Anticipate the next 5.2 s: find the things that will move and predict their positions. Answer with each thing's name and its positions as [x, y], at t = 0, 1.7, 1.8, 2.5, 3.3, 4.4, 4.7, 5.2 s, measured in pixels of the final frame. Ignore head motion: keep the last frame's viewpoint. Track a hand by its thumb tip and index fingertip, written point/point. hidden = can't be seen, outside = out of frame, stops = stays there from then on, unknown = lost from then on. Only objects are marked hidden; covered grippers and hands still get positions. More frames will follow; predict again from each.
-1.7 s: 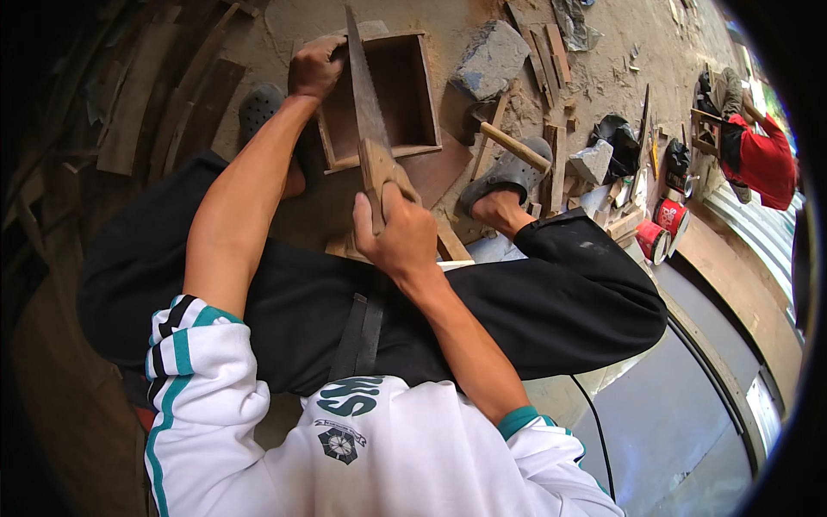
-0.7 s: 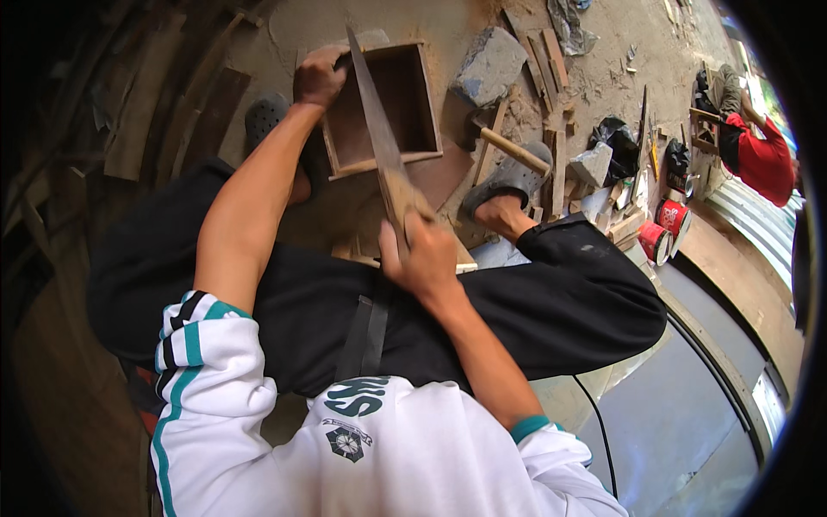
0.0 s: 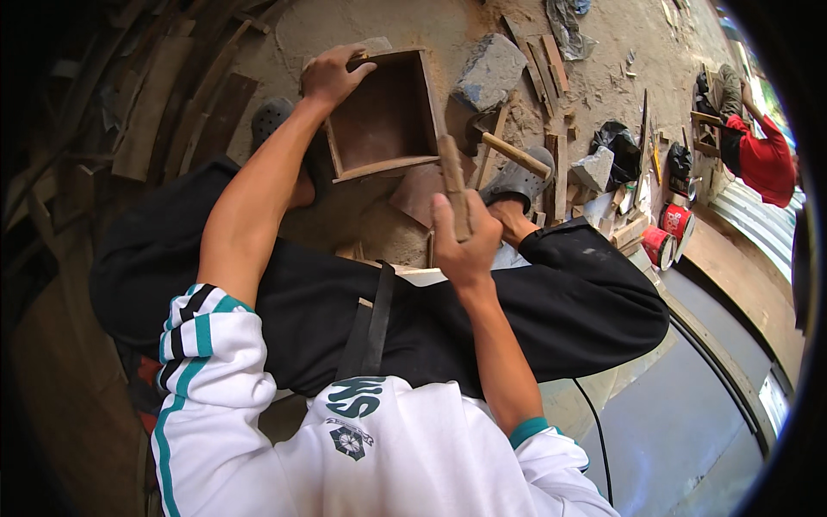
hand saw with wooden handle: [446, 140] [384, 148] [384, 152] [384, 157] [391, 151] [409, 151] [406, 142] [429, 161]
left hand: [367, 61]/[361, 52] [342, 63]/[342, 52] [342, 63]/[342, 52] [342, 63]/[344, 52] [345, 64]/[345, 54] [357, 60]/[354, 54] stops
right hand: [435, 197]/[444, 205] [386, 218]/[400, 223] [385, 218]/[398, 222] [391, 233]/[408, 236] [395, 227]/[414, 229] [431, 219]/[430, 241] [433, 201]/[424, 224] [435, 222]/[442, 236]

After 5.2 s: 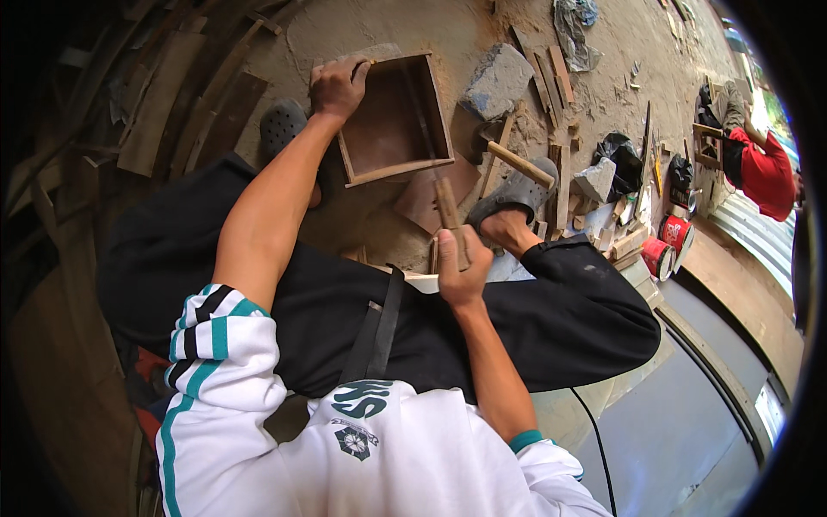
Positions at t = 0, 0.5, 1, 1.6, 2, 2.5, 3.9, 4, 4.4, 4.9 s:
hand saw with wooden handle: [437, 171] [493, 165] [491, 164] [485, 164] [470, 167] [412, 170] [407, 131] [404, 141] [394, 126] [395, 144]
open wooden box: [393, 118] [383, 116] [378, 115] [374, 115] [378, 114] [388, 117] stops
right hand: [441, 231]/[447, 245] [480, 237]/[480, 252] [474, 229]/[470, 250] [466, 225]/[462, 246] [453, 222]/[450, 240] [415, 230]/[424, 246] [419, 180]/[414, 203] [418, 195]/[414, 220] [396, 178]/[394, 192] [394, 202]/[400, 210]

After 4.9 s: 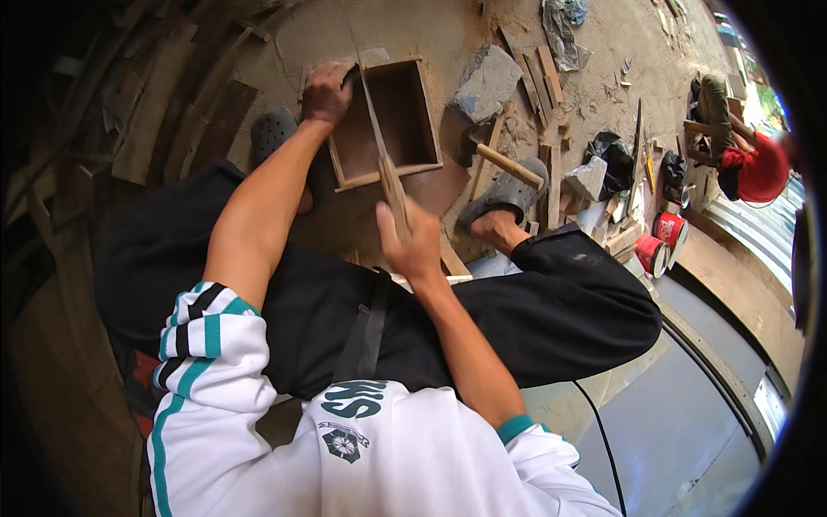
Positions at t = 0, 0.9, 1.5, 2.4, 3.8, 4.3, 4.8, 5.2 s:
hand saw with wooden handle: [382, 147] [404, 137] [384, 156] [381, 164] [401, 137] [396, 98] [401, 133] [396, 149]
right hand: [383, 206]/[389, 214] [412, 193]/[411, 208] [388, 212]/[389, 211] [378, 238]/[397, 248] [413, 186]/[411, 208] [410, 143]/[409, 170] [409, 185]/[406, 201] [405, 207]/[406, 219]

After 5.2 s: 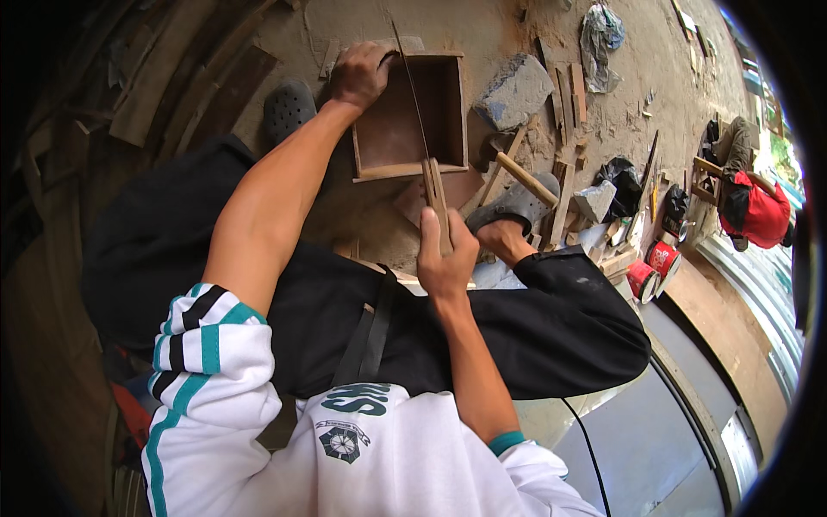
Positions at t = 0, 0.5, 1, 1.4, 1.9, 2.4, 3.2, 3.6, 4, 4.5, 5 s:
hand saw with wooden handle: [426, 147] [436, 123] [432, 155] [490, 118] [583, 214] [562, 216] [561, 202] [572, 188] [532, 183] [533, 181] [510, 179]
open wooden box: [410, 115] [412, 113] [412, 114] [421, 116] [447, 135] [431, 126] [435, 127] [417, 136] [416, 124] [411, 129] [411, 136]
left hand: [392, 59]/[391, 51] [395, 55]/[394, 45] [390, 58]/[389, 47] [392, 53]/[390, 45] [389, 47]/[389, 47] [376, 29]/[371, 27] [394, 50]/[384, 34] [349, 76]/[326, 75] [341, 104]/[318, 119] [331, 105]/[326, 107] [335, 113]/[321, 103]
right hand: [428, 210]/[426, 221] [438, 183]/[434, 202] [432, 219]/[428, 227] [478, 157]/[490, 161] [566, 266]/[551, 273] [541, 268]/[527, 280] [541, 253]/[525, 260] [552, 242]/[532, 247] [529, 242]/[508, 251] [536, 238]/[516, 235] [518, 235]/[502, 234]

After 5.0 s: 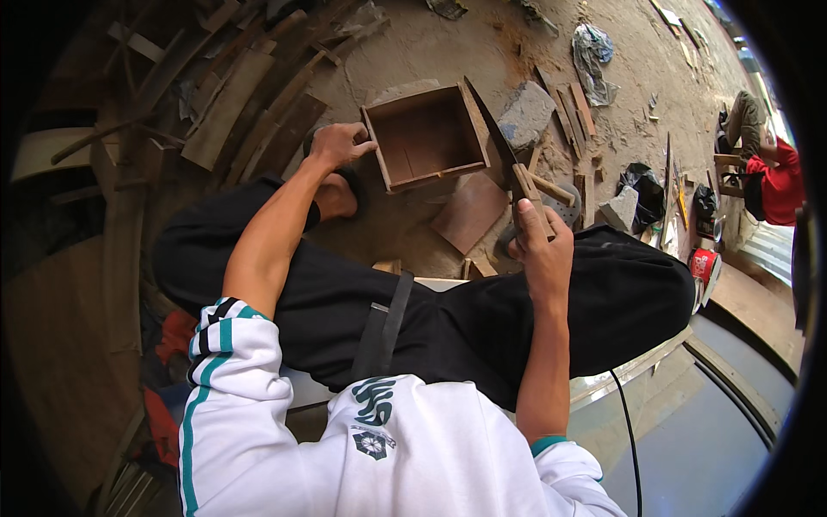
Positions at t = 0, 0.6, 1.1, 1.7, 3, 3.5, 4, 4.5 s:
hand saw with wooden handle: [509, 160] [504, 163] [439, 167] [429, 175] [437, 176] [437, 168] [435, 168] [434, 159]
left hand: [375, 146]/[363, 139] [354, 121]/[351, 116] [401, 102]/[400, 94] [399, 105]/[402, 95] stops
right hand: [524, 203]/[516, 214] [517, 206]/[512, 222] [438, 218]/[448, 228] [420, 237]/[436, 247] [439, 236]/[447, 244] [440, 228]/[447, 238] [434, 226]/[445, 234] [432, 218]/[444, 226]

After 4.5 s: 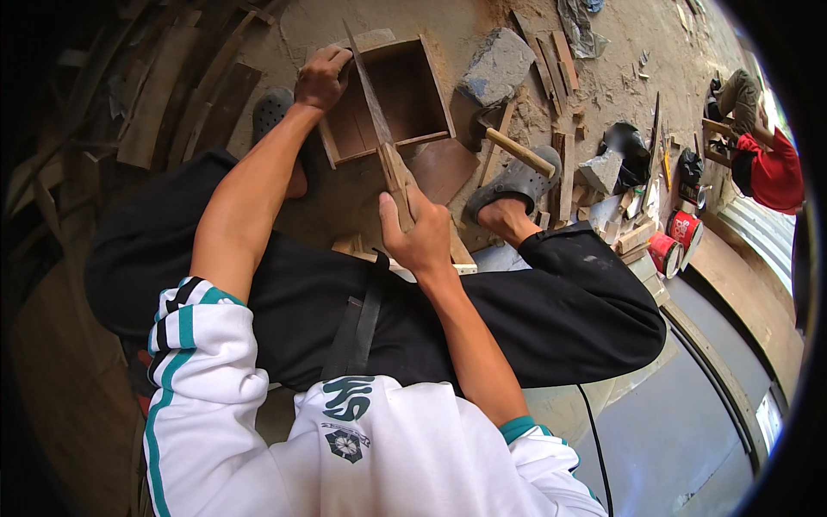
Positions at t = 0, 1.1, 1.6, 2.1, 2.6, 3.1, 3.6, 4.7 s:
hand saw with wooden handle: [384, 136] [381, 136] [384, 145] [377, 130] [386, 148] [374, 111] [388, 142] [370, 114]
right hand: [386, 209]/[401, 215] [381, 207]/[394, 199] [384, 216]/[400, 220] [379, 200]/[395, 203] [386, 211]/[401, 217] [375, 177]/[391, 182] [386, 200]/[398, 198] [366, 168]/[382, 170]

